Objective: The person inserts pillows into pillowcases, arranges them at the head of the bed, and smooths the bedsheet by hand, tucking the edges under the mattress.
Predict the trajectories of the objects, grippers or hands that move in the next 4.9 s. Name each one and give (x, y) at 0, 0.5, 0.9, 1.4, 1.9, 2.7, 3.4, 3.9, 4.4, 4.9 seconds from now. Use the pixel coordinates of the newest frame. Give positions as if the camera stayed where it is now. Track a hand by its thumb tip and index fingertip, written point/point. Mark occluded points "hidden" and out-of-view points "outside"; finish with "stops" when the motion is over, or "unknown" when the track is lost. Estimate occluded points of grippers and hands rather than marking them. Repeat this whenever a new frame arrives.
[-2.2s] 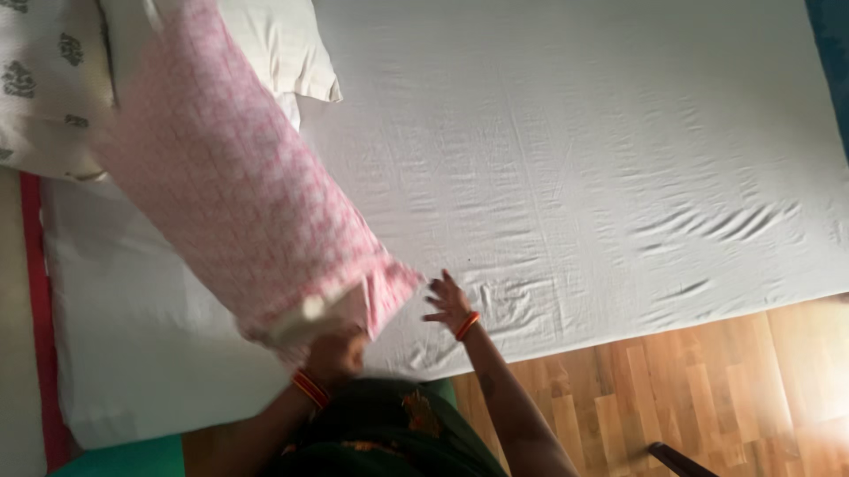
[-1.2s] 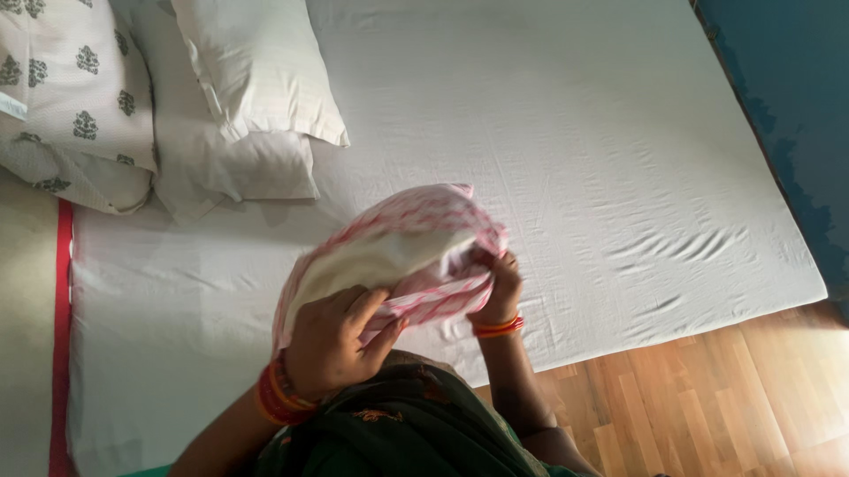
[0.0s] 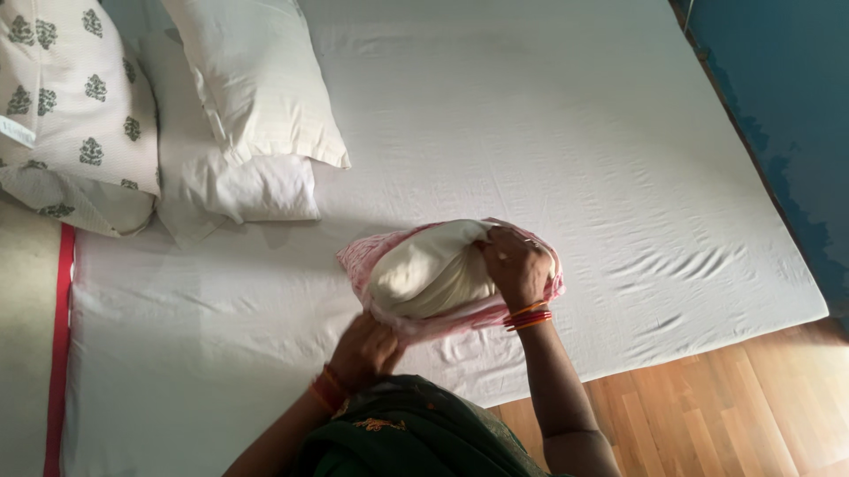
pink patterned pillowcase: (458, 311) (446, 325) (453, 292) (440, 264) (422, 274) (396, 300) (418, 338) (416, 328) (456, 312) (460, 331)
cream pillow with piped edge: (427, 268) (371, 275) (373, 261) (354, 281) (339, 307) (278, 213) (281, 327) (296, 297) (365, 294) (365, 316)
left hand: (401, 346)/(396, 339) (448, 304)/(432, 259) (427, 291)/(403, 231) (429, 306)/(407, 252) (434, 332)/(413, 312) (256, 234)/(236, 237) (271, 372)/(264, 367) (302, 291)/(269, 312) (366, 299)/(360, 282) (393, 326)/(373, 274)
right hand: (488, 239)/(489, 231) (436, 234)/(440, 226) (470, 272)/(493, 244) (474, 273)/(463, 280) (505, 275)/(487, 262) (578, 295)/(567, 288) (500, 386)/(497, 393) (498, 376)/(503, 381) (552, 333)/(538, 343) (575, 319)/(561, 315)

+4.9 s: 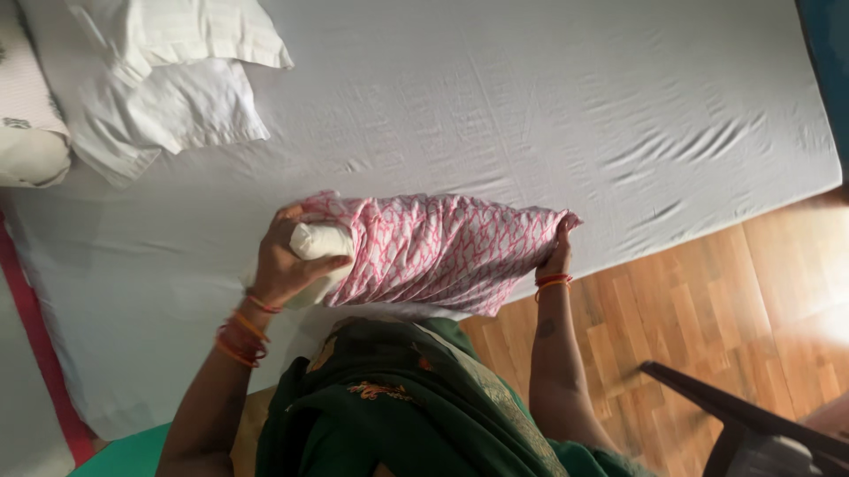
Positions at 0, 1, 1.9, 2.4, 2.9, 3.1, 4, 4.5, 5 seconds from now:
pink patterned pillowcase: (438, 252) (375, 179) (405, 183) (460, 238) (414, 204) (402, 239) (404, 190) (425, 185) (412, 200)
cream pillow with piped edge: (318, 258) (223, 220) (275, 237) (208, 311) (246, 237) (253, 263) (246, 207) (254, 213) (274, 258)
left hand: (352, 266)/(320, 209) (218, 280)/(191, 319) (330, 312)/(326, 292) (142, 354)/(125, 326) (154, 308)/(152, 294) (258, 311)/(231, 313) (262, 214)/(258, 209) (342, 241)/(337, 213) (339, 259)/(341, 248)
right hand: (568, 219)/(553, 215) (496, 222)/(481, 247) (487, 203)/(447, 208) (552, 206)/(531, 213) (552, 194)/(527, 182) (460, 233)/(449, 241) (465, 205)/(456, 211) (389, 202)/(385, 216) (484, 204)/(453, 228)

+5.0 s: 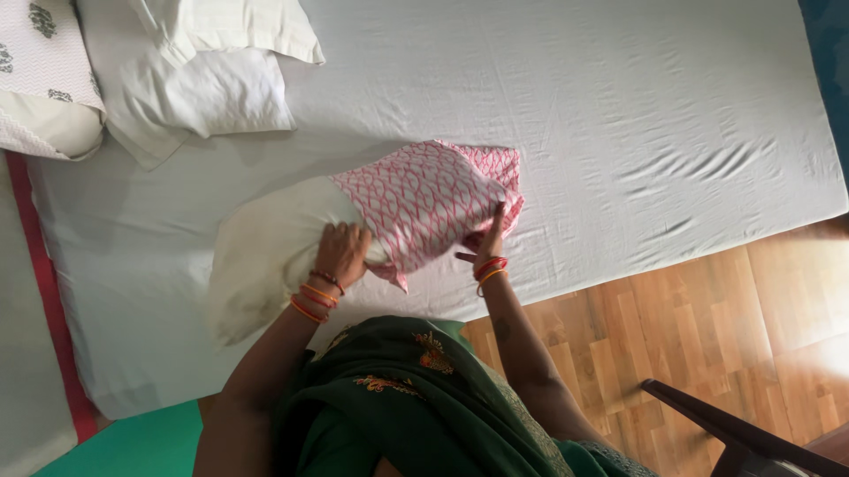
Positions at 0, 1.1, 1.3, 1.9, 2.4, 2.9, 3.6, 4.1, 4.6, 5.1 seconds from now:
pink patterned pillowcase: (431, 199) (548, 160) (518, 153) (369, 145) (354, 142) (360, 141) (268, 206) stops
cream pillow with piped edge: (292, 245) (195, 216) (75, 172) (155, 232) stops
white flanged pillowcase: (232, 27) (232, 27) (232, 27) (232, 27) (232, 27) outside (386, 130) (390, 162) (389, 138) (394, 137)
left hand: (358, 249)/(362, 239) (122, 293)/(96, 309) (51, 285)/(48, 296) (249, 240)/(232, 240) (185, 64)/(145, 77) outside/(205, 4) (396, 274)/(396, 270) (390, 259)/(396, 190) (437, 252)/(420, 229) (371, 268)/(353, 201)
right hand: (502, 208)/(468, 230) (643, 155)/(635, 160) (571, 153)/(566, 160) (503, 140)/(496, 152) (393, 226)/(411, 218) (391, 232)/(410, 222) (429, 223)/(406, 228) (417, 250)/(416, 243) (444, 196)/(432, 206) (462, 212)/(460, 213)

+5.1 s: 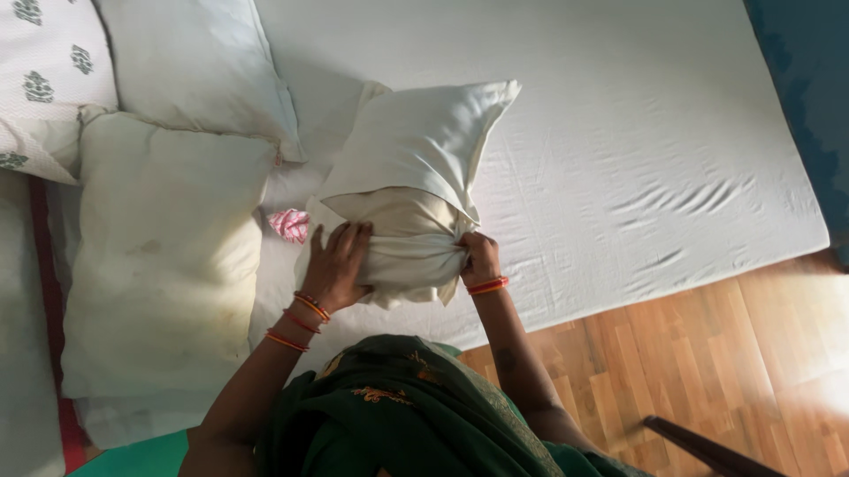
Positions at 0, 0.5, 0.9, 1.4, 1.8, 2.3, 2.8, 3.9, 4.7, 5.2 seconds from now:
white flanged pillowcase: (405, 166) (420, 160) (438, 251) (440, 240) (450, 246) (429, 204) (475, 217) (446, 221) (428, 188) (403, 263)
plain cream pillow: (398, 212) (407, 208) (430, 198) (452, 186) (463, 194) (433, 146) (433, 170) (370, 182) (301, 244) (278, 279)
left hand: (378, 291)/(363, 226) (359, 259)/(355, 250) (407, 246)/(400, 245) (388, 276)/(405, 209) (382, 300)/(407, 219) (366, 145)/(351, 150) (420, 244)/(417, 220) (438, 248)/(445, 206) (339, 180)/(327, 198) (331, 338)/(317, 346)
right hand: (464, 239)/(462, 241) (484, 229)/(479, 234) (443, 264)/(461, 219) (511, 217)/(514, 220) (539, 219)/(543, 220) (483, 235)/(502, 198) (513, 211)/(538, 180) (460, 226)/(472, 217) (409, 296)/(402, 284) (494, 228)/(463, 234)

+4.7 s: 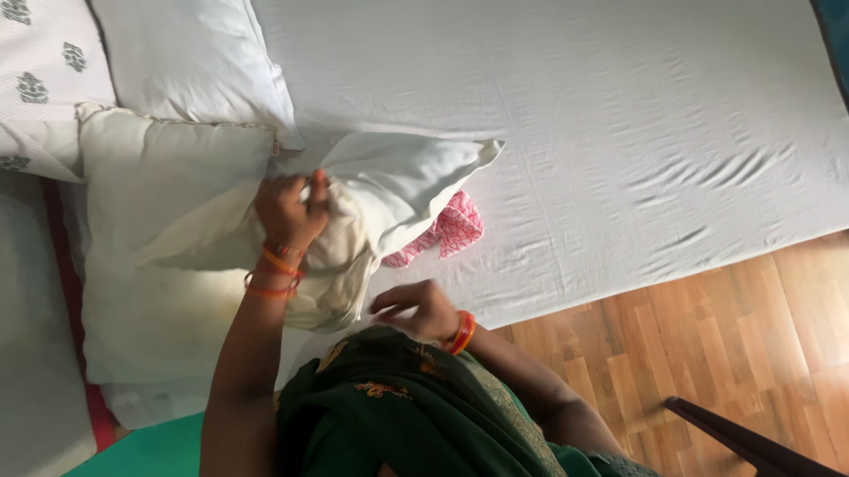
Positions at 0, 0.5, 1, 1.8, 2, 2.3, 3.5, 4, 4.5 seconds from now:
white flanged pillowcase: (405, 179) (403, 250) (327, 300) (327, 276) (392, 246) (435, 251) (403, 224) (415, 213) (417, 222)
plain cream pillow: (285, 238) (235, 285) (171, 319) (197, 277) (253, 272) (260, 280) (280, 258) (277, 247) (268, 239)
left hand: (322, 171)/(311, 189) (293, 345)/(279, 352) (168, 311)/(115, 323) (210, 273)/(191, 259) (243, 338)/(217, 305) (240, 357)/(203, 324) (285, 273)/(238, 292) (268, 255)/(257, 277) (221, 238)/(201, 251)
right hand: (402, 287)/(396, 275) (498, 211)/(467, 218) (441, 289)/(433, 294) (438, 262)/(426, 284) (468, 226)/(446, 237) (497, 201)/(491, 211) (520, 226)/(505, 225) (542, 209)/(525, 204) (557, 228)/(546, 229)

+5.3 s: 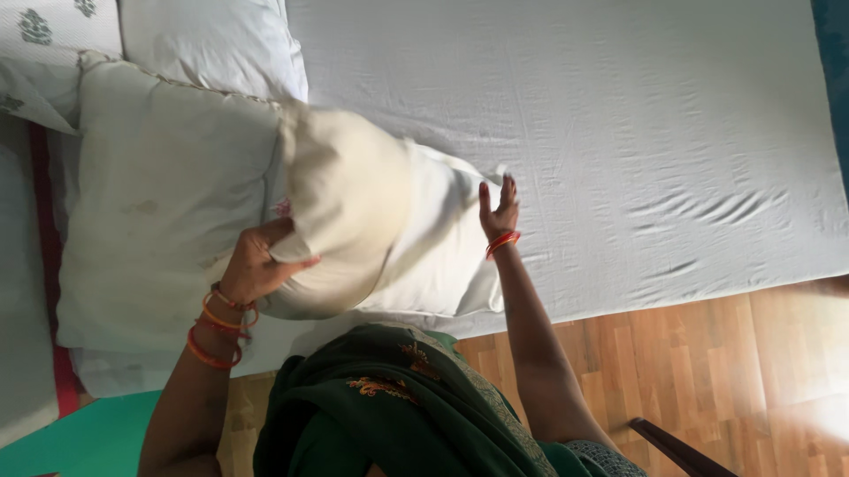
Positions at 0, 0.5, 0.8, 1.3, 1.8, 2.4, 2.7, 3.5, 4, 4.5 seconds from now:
white flanged pillowcase: (444, 238) (457, 262) (453, 269) (439, 261) (426, 260) (451, 222) (451, 210) (496, 207) (493, 222) (455, 196)
plain cream pillow: (338, 212) (339, 222) (288, 240) (280, 258) (259, 253) (247, 249) (286, 259) (260, 322) hidden hidden
left hand: (310, 253)/(308, 228) (323, 233)/(302, 186) (359, 235)/(349, 224) (293, 220)/(282, 236) (351, 267)/(358, 237) (276, 204)/(262, 218) (334, 213)/(321, 234) (275, 279)/(248, 318) unknown
right hand: (481, 185)/(510, 177) (453, 230)/(447, 224) (421, 240)/(424, 243) (498, 225)/(519, 214) (484, 231)/(482, 232) (593, 201)/(591, 199) (517, 239)/(499, 251) (612, 201)/(597, 188) (553, 216)/(543, 209) (520, 190)/(515, 180)

